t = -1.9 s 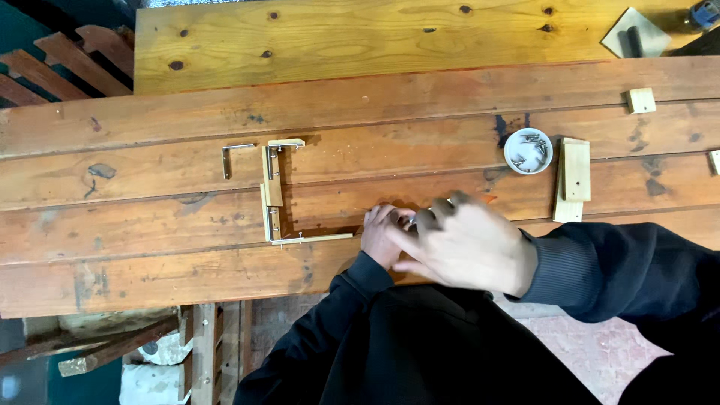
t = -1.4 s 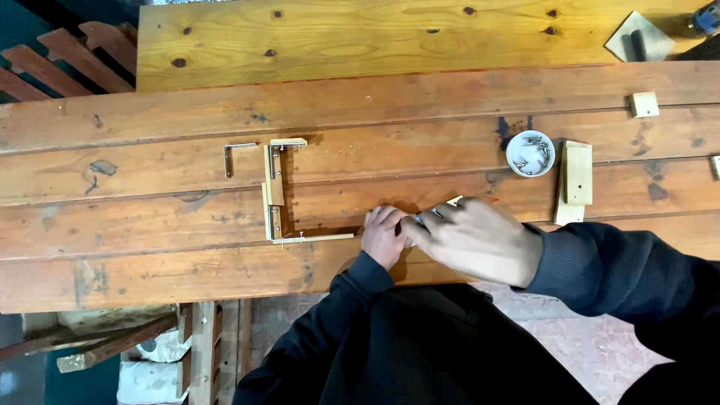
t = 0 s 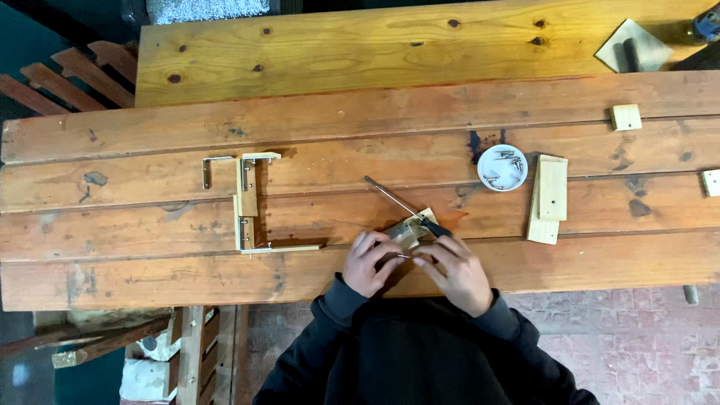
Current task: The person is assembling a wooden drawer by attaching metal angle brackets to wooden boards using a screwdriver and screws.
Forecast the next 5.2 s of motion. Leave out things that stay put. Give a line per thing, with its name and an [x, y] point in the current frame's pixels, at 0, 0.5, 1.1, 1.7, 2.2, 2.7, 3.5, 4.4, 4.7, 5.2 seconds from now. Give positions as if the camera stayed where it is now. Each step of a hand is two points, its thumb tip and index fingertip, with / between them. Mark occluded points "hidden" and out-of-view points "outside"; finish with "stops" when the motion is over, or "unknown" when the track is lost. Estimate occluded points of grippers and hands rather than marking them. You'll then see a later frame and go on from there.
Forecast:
screwdriver with black and green handle: [417, 216] [417, 216] [417, 216] [417, 216] [417, 216] [417, 216] [417, 216] [417, 216] [417, 216] [419, 199]
metal angle bracket: [395, 231] [395, 231] [394, 230] [385, 229] [278, 197] [205, 174] [211, 163] [202, 161] stops
small wooden board with holes: [411, 231] [411, 231] [411, 231] [411, 231] [411, 231] [411, 231] [411, 231] [411, 231] [396, 244] [416, 230]
small metal screw: [405, 256] [487, 214] hidden hidden hidden hidden hidden hidden hidden hidden
left hand: [403, 257]/[398, 253] [411, 250]/[407, 244] [390, 236]/[384, 226] [381, 242]/[377, 233] [266, 228]/[266, 217] [215, 200]/[204, 200] [215, 191]/[204, 187] [314, 243]/[314, 239] [369, 252]/[369, 252] [381, 234]/[383, 237]
right hand: [417, 259]/[417, 254] [487, 213]/[487, 208] [476, 205]/[478, 203] [396, 233]/[389, 223] [292, 206]/[289, 201] [219, 167]/[218, 169] [227, 153]/[229, 153] [372, 208]/[378, 204] [406, 255]/[394, 227] [427, 239]/[414, 213]

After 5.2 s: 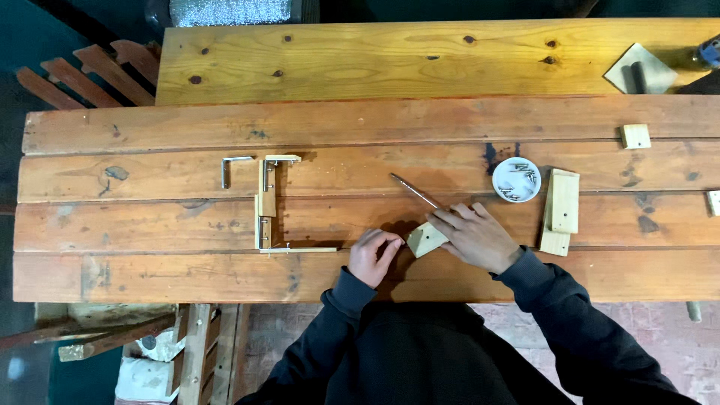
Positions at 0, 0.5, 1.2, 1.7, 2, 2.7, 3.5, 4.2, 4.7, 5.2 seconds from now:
screwdriver with black and green handle: [435, 206] [439, 201] [448, 209] [451, 224] stops
small wooden board with holes: [431, 236] [427, 238] [420, 240] [425, 244] [488, 221] [568, 201] [572, 190] stops
L-shaped pair of boards joined by a bracket: [268, 174] [268, 174] [268, 174] [268, 174] [268, 174] [268, 174] [268, 174] [268, 174] [270, 172] [340, 182]
left hand: [399, 239]/[400, 241] [396, 234]/[398, 237] [392, 230]/[391, 225] [394, 229]/[394, 223] [399, 229]/[400, 225] [407, 232]/[408, 230] [394, 238]/[397, 235] [364, 275]/[364, 269] [357, 277]/[358, 270] [378, 283]/[381, 272]
right hand: [442, 246]/[430, 220] [438, 248]/[427, 224] [432, 255]/[429, 226] [439, 262]/[441, 240] [480, 247]/[506, 234] [540, 217]/[582, 220] [547, 201]/[586, 192] [299, 166]/[285, 147] [299, 160]/[284, 151] [366, 171]/[358, 164]

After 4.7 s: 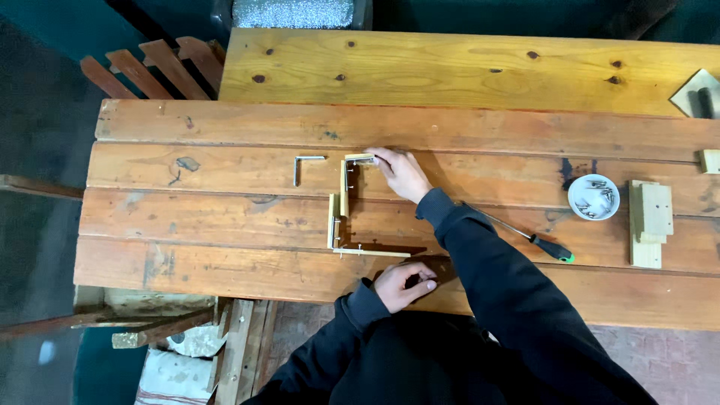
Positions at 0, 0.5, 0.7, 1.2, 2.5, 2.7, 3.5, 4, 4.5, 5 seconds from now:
screwdriver with black and green handle: [525, 236] [525, 236] [525, 236] [525, 236] [594, 250] [575, 261] [556, 257] [542, 255] hidden hidden
L-shaped pair of boards joined by a bracket: [348, 172] [416, 188] [460, 213] [465, 262] stops
left hand: [434, 284]/[433, 277] [453, 292]/[454, 281] [466, 295]/[458, 264] [472, 276]/[463, 244] [464, 283]/[466, 250] stops
right hand: [379, 162]/[365, 153] [447, 177]/[437, 170] [491, 206]/[480, 202] [492, 256]/[485, 250] [598, 258]/[605, 251] [575, 267]/[590, 261] [553, 257]/[570, 262] [549, 255]/[557, 257] [528, 266]/[524, 255] [537, 278]/[514, 255]

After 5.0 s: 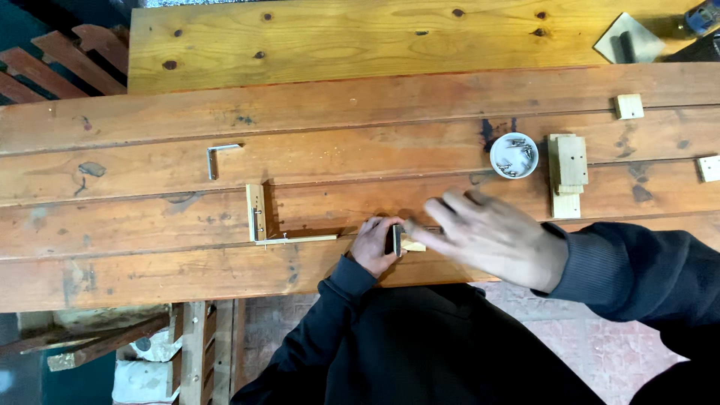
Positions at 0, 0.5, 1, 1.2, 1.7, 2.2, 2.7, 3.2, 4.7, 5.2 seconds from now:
screwdriver with black and green handle: hidden hidden hidden [437, 228] hidden hidden hidden [439, 228] [450, 224] [457, 214]
right hand: [450, 245]/[425, 225] [437, 224]/[433, 183] [432, 235]/[439, 210] [444, 233]/[446, 213] [449, 244]/[446, 223] [452, 255]/[442, 227] [454, 245]/[444, 226] [444, 250]/[443, 214] [449, 241]/[448, 199] [465, 229]/[449, 191]

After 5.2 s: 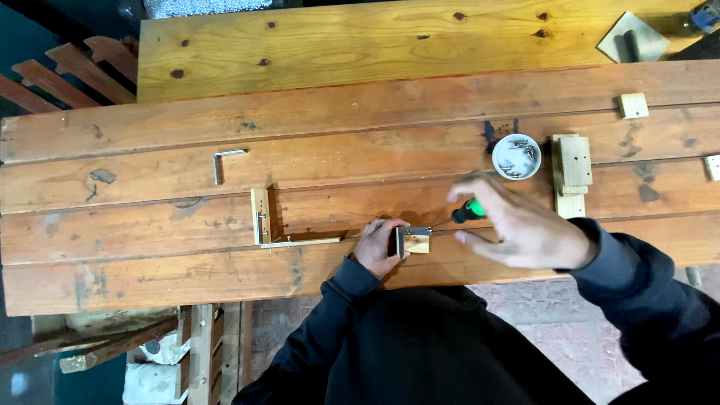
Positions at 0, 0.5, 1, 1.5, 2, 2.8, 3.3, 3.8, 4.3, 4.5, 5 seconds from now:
screwdriver with black and green handle: [456, 216] [468, 202] [456, 209] [442, 213] [423, 219] [417, 232] [421, 237] hidden hidden hidden hidden
right hand: [463, 231]/[447, 193] [469, 208]/[458, 177] [441, 212]/[443, 195] [427, 217]/[427, 201] [423, 228]/[415, 209] [407, 241]/[408, 225] [411, 243]/[412, 226] [412, 232]/[407, 212] [410, 238]/[404, 222] [418, 236]/[415, 231] [421, 244]/[409, 231]

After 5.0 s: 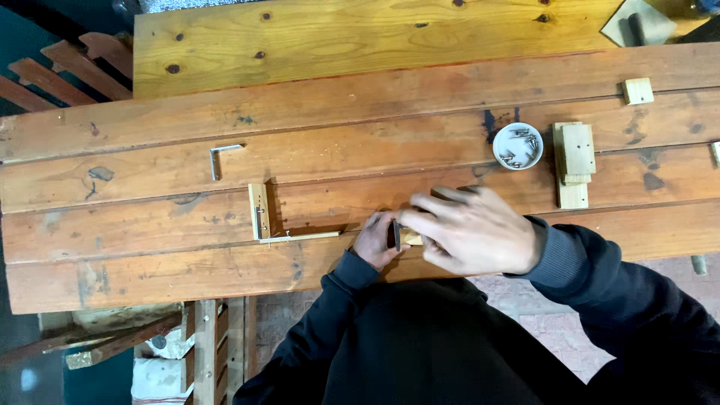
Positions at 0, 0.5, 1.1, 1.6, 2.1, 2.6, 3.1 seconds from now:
screwdriver with black and green handle: hidden hidden [417, 227] [418, 227] [419, 226] [454, 193] [438, 187]
right hand: [419, 237]/[407, 225] [413, 228]/[399, 216] [412, 241]/[405, 214] [416, 225]/[414, 211] [410, 238]/[408, 213] [467, 204]/[454, 185] [456, 212]/[456, 194]

